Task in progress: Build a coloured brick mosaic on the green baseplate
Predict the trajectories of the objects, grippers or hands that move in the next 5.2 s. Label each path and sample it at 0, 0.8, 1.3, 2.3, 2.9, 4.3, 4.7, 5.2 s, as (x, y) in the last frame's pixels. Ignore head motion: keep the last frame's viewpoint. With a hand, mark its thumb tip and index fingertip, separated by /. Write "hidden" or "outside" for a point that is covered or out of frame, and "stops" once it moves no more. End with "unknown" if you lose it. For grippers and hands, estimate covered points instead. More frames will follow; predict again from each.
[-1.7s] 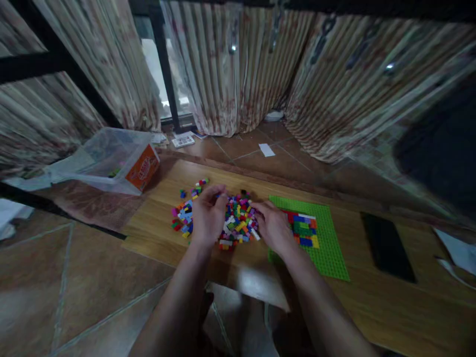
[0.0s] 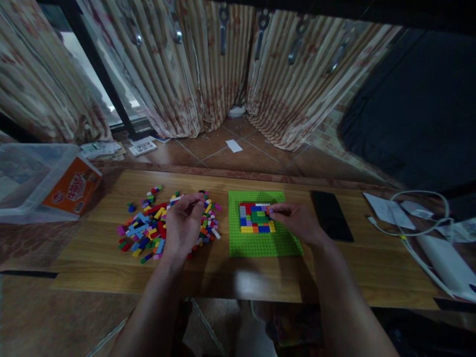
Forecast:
left hand: (204, 203)/(206, 198) (204, 202)/(207, 197) (203, 203)/(207, 198) (203, 203)/(207, 198) (203, 203)/(207, 199) (135, 200)/(137, 193) (100, 204)/(104, 198) (93, 205)/(97, 201)
right hand: (269, 214)/(266, 212) (267, 216)/(264, 212) (267, 216)/(264, 215) (268, 212)/(270, 211) (267, 210)/(267, 212) (232, 218)/(231, 206) (188, 226)/(187, 221) (179, 217)/(181, 219)

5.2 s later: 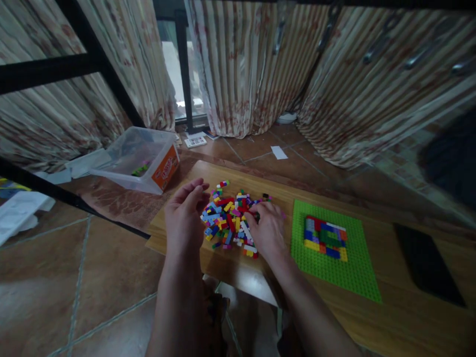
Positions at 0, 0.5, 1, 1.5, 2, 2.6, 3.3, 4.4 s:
long red brick: hidden (266, 209) (349, 229) (338, 242) (330, 243) (328, 241) (331, 243) (331, 244)
left hand: (204, 186)/(201, 183) (241, 194)/(234, 189) (314, 234)/(319, 229) (325, 244)/(328, 238) (322, 243)/(324, 241) (319, 240)/(321, 237) (322, 238)/(321, 240) (311, 219)/(310, 228)
right hand: (246, 212)/(246, 215) (273, 212)/(265, 213) (358, 238)/(350, 227) (348, 240)/(345, 243) (341, 249)/(339, 251) (336, 244)/(336, 247) (338, 240)/(344, 256) (368, 220)/(362, 239)

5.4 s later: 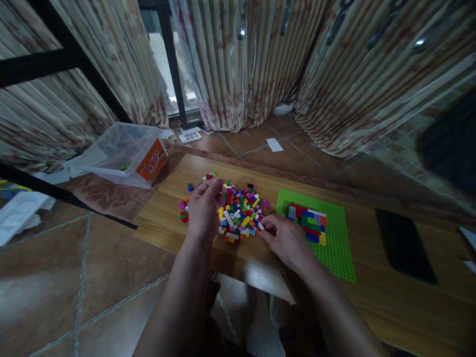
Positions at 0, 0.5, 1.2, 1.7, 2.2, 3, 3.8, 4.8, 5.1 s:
short white brick: (261, 226) (278, 218) (325, 226) (323, 228) stops
left hand: (224, 180)/(224, 183) (237, 181)/(233, 185) (252, 188)/(246, 189) (253, 189)/(248, 189) (253, 188)/(248, 188) (256, 190)/(250, 190) (252, 188)/(248, 189) (215, 182)/(215, 185) (216, 181)/(215, 182)
right hand: (263, 231)/(260, 227) (282, 222)/(275, 215) (327, 231)/(326, 227) (325, 227)/(324, 228) (318, 222)/(326, 235) (324, 218)/(325, 235) (315, 231)/(324, 237) (247, 228)/(238, 225) (242, 223)/(239, 225)

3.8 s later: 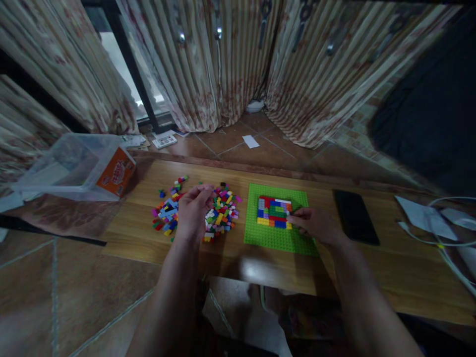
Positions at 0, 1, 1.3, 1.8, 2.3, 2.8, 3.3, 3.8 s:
small yellow brick: hidden (217, 224) (216, 222) (246, 198) (296, 214) (291, 217) stops
left hand: (216, 188)/(214, 189) (179, 187)/(180, 190) (180, 185)/(181, 187) (197, 187)/(194, 186) (256, 210)/(256, 210) (263, 220)/(263, 212) stops
right hand: (282, 219)/(292, 223) (221, 226)/(212, 224) (216, 223)/(214, 224) (251, 200)/(245, 196) (298, 211)/(295, 214) (291, 212)/(290, 219) (288, 212)/(292, 220) (297, 205)/(296, 217)

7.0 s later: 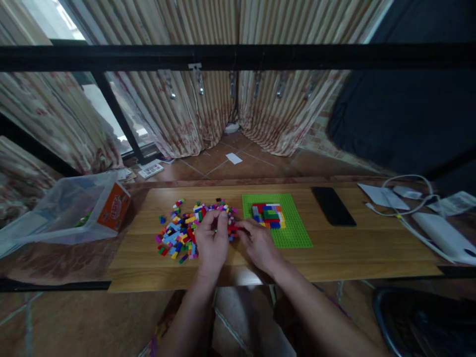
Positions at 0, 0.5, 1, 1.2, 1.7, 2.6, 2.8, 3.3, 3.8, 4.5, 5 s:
long white brick: hidden (207, 236) (207, 236) (207, 236) (212, 237) (220, 222) (237, 224) (278, 226) (282, 219) (278, 220) (278, 221)
left hand: (225, 213)/(228, 220) (289, 256)/(288, 258) (234, 226)/(239, 223) (190, 221)/(196, 217) (192, 219)/(197, 217) (216, 224)/(220, 222) (233, 224)/(238, 225) (269, 227)/(273, 225) (270, 223)/(273, 224) (270, 223)/(270, 224) (270, 223)/(270, 226)
right hand: (239, 231)/(231, 231) (235, 226)/(234, 224) (231, 228)/(226, 227) (229, 226)/(225, 226) (211, 242)/(213, 238) (228, 223)/(225, 229) (245, 222)/(240, 226) (285, 225)/(282, 226) (288, 219)/(287, 220) (285, 221)/(283, 222) (286, 217)/(285, 220)

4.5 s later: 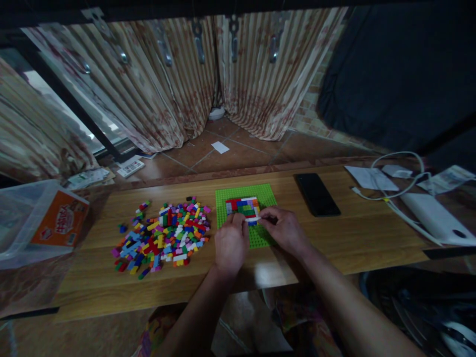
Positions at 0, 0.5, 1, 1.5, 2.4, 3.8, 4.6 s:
left hand: (244, 222)/(245, 223) (244, 222)/(245, 226) (252, 235)/(250, 220) (251, 238)/(250, 219) (149, 210)/(150, 208) (238, 226)/(244, 223) (244, 222)/(244, 226)
right hand: (260, 219)/(258, 220) (261, 215)/(261, 218) (260, 215)/(261, 218) (259, 216)/(261, 220) (219, 229)/(218, 230) (261, 227)/(258, 227) (260, 223)/(263, 223)

